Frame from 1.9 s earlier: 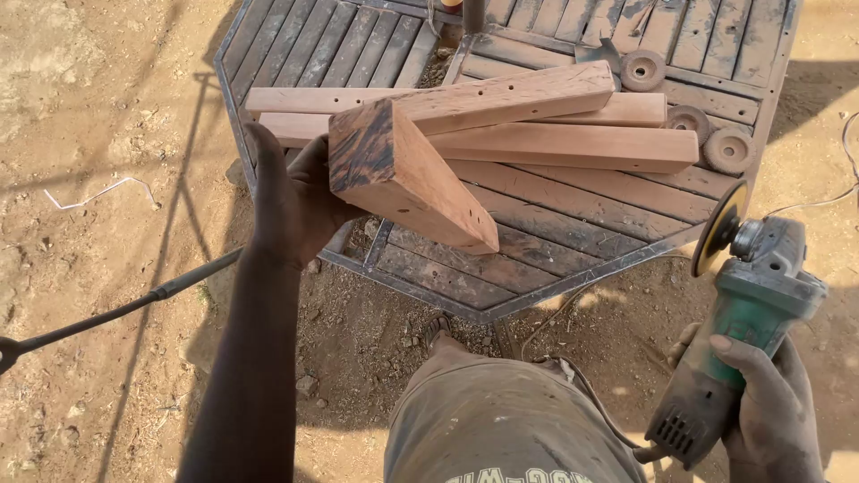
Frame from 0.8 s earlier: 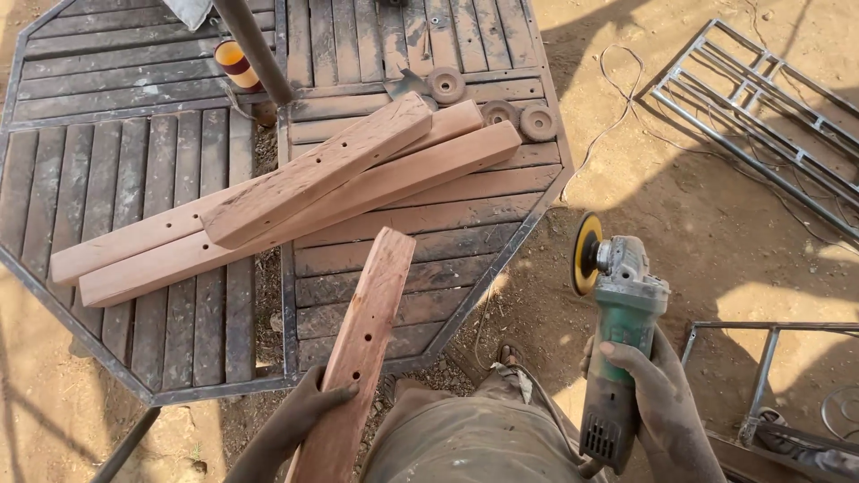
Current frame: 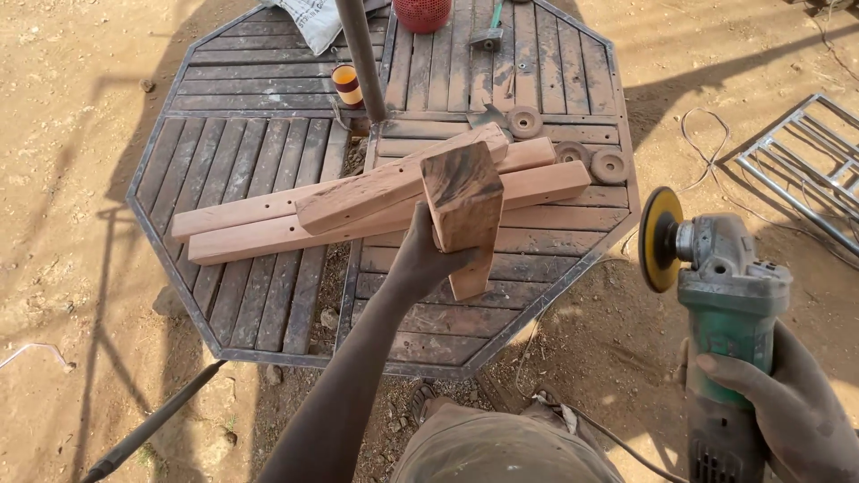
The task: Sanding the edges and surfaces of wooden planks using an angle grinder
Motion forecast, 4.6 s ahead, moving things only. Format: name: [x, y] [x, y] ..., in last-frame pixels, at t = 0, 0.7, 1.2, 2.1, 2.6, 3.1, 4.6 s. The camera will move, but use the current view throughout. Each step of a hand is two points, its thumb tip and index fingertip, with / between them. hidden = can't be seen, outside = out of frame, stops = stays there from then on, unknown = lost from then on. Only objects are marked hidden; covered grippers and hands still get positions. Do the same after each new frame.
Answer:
short wooden plank with drilled holes: [466, 225] [502, 209] [506, 210] [503, 206] [492, 218] [485, 218] [493, 221]
green angle grinder with yellow disc: [727, 335] [723, 197] [700, 152] [655, 144] [627, 163] [624, 142] [666, 118]
left hand: [477, 257]/[447, 208] [528, 234]/[474, 210] [536, 226]/[486, 206] [535, 227]/[484, 201] [521, 231]/[472, 206] [513, 232]/[462, 211] [512, 252]/[469, 198]
right hand: [704, 356]/[709, 329] [696, 234]/[727, 202] [657, 191]/[702, 141] [625, 186]/[670, 125] [607, 214]/[624, 143] [600, 189]/[636, 106] [641, 170]/[663, 89]

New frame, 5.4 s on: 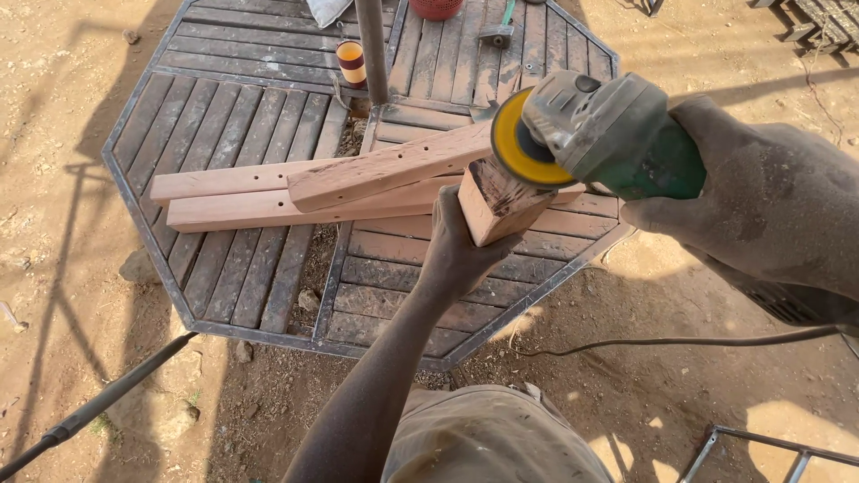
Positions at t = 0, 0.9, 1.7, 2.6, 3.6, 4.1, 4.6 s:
short wooden plank with drilled holes: [494, 212] [491, 215] [483, 221] [484, 221] [480, 225] [485, 223] [491, 228]
green angle grinder with yellow disc: [654, 161] [719, 177] [651, 198] [671, 196] [625, 181] [658, 183] [653, 164]
left hand: [515, 240]/[472, 197] [517, 238]/[466, 210] [517, 241]/[463, 211] [515, 241]/[462, 209] [516, 239]/[463, 217] stops
right hand: [629, 211]/[664, 132] [674, 221]/[726, 144] [623, 247]/[679, 178] [637, 241]/[683, 153] [600, 231]/[625, 138] [632, 241]/[663, 134] [615, 219]/[662, 116]

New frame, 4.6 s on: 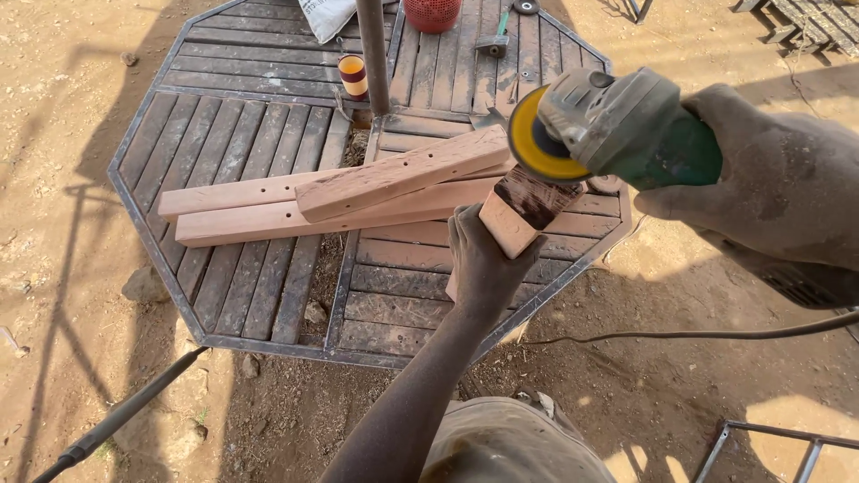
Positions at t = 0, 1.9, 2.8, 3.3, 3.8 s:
short wooden plank with drilled holes: [510, 225] [480, 225] [486, 282] [499, 276] [506, 283]
green angle grinder with yellow disc: [671, 154] outside [671, 454] [633, 400] [639, 375]
left hand: [541, 242]/[489, 215] [480, 211]/[444, 218] [443, 271]/[452, 293] [557, 246]/[542, 259] [554, 251]/[541, 275]
right hand: [638, 208]/[677, 109] outside [652, 455]/[671, 458] [617, 404]/[626, 408] [631, 380]/[630, 367]

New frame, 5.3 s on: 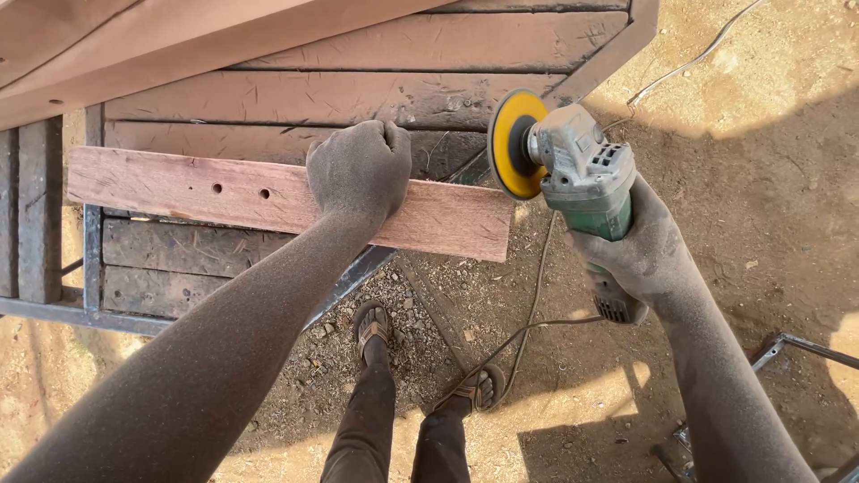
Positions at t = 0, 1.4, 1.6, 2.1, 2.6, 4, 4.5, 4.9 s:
short wooden plank with drilled holes: [287, 201] [287, 202] [285, 202] [283, 198] [282, 200] [261, 161] [277, 153] [275, 151]
green angle grinder with yellow disc: [593, 204] [602, 211] [601, 230] [597, 244] [619, 195] [596, 377] [600, 271] [588, 185]
left hand: [390, 126]/[386, 153] [387, 126]/[385, 160] [388, 123]/[386, 160] [390, 123]/[387, 160] [388, 122]/[387, 162] [457, 189]/[441, 183] [419, 104]/[396, 141] [411, 108]/[393, 145]
right hand: [565, 241]/[586, 198] [588, 254]/[604, 180] [592, 266]/[606, 202] [599, 284]/[602, 220] [607, 244]/[629, 171] [564, 396]/[588, 377] [564, 293]/[595, 262] [562, 218]/[584, 186]

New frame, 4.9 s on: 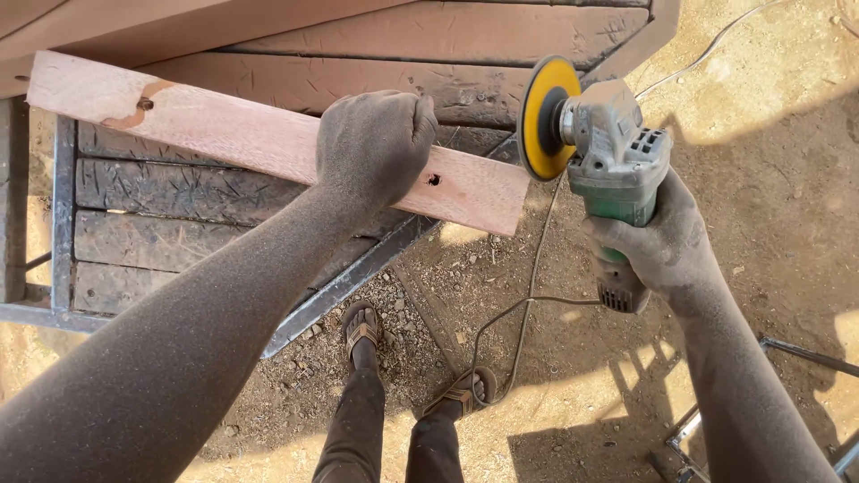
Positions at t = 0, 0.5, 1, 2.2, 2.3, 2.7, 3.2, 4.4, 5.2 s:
short wooden plank with drilled holes: [278, 142] [275, 143] [275, 146] [269, 147] [268, 147] [266, 143] [266, 137] [257, 147] [258, 141]
green angle grinder with yellow disc: [616, 188] [617, 183] [627, 182] [630, 199] [628, 207] [660, 182] [649, 186] [639, 203] [621, 194]
right hand: [586, 221]/[610, 188] [593, 222]/[613, 159] [606, 231]/[636, 158] [612, 248]/[644, 174] [611, 252]/[643, 182] [639, 237]/[679, 182] [630, 244]/[666, 174] [606, 239]/[635, 201] [610, 245]/[622, 165]

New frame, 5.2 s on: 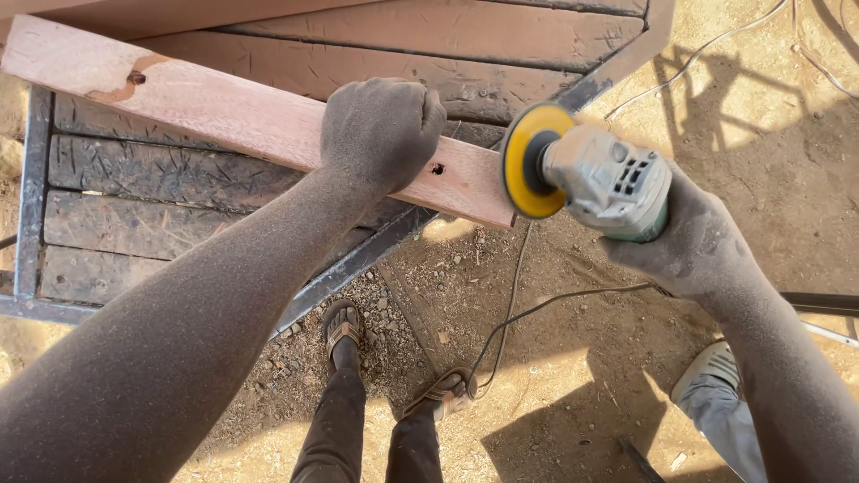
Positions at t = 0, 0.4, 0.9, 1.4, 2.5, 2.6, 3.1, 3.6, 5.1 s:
short wooden plank with drilled holes: [262, 122] [275, 127] [286, 127] [295, 154] [270, 153] stops
green angle grinder with yellow disc: [620, 192] [612, 218] [606, 294] [556, 416] [595, 276] [597, 245] [598, 216] [581, 244] [592, 238]
left hand: [430, 94]/[410, 127] [433, 95]/[408, 128] [436, 97]/[407, 125] [477, 259]/[457, 165] [419, 91]/[398, 132] stops
right hand: [609, 241]/[622, 164] [608, 259]/[629, 196] [576, 316]/[595, 298] [531, 435]/[546, 410] [546, 311]/[589, 268] [547, 286]/[590, 242] [574, 266]/[614, 209] [576, 287]/[601, 220] [582, 279]/[612, 235]

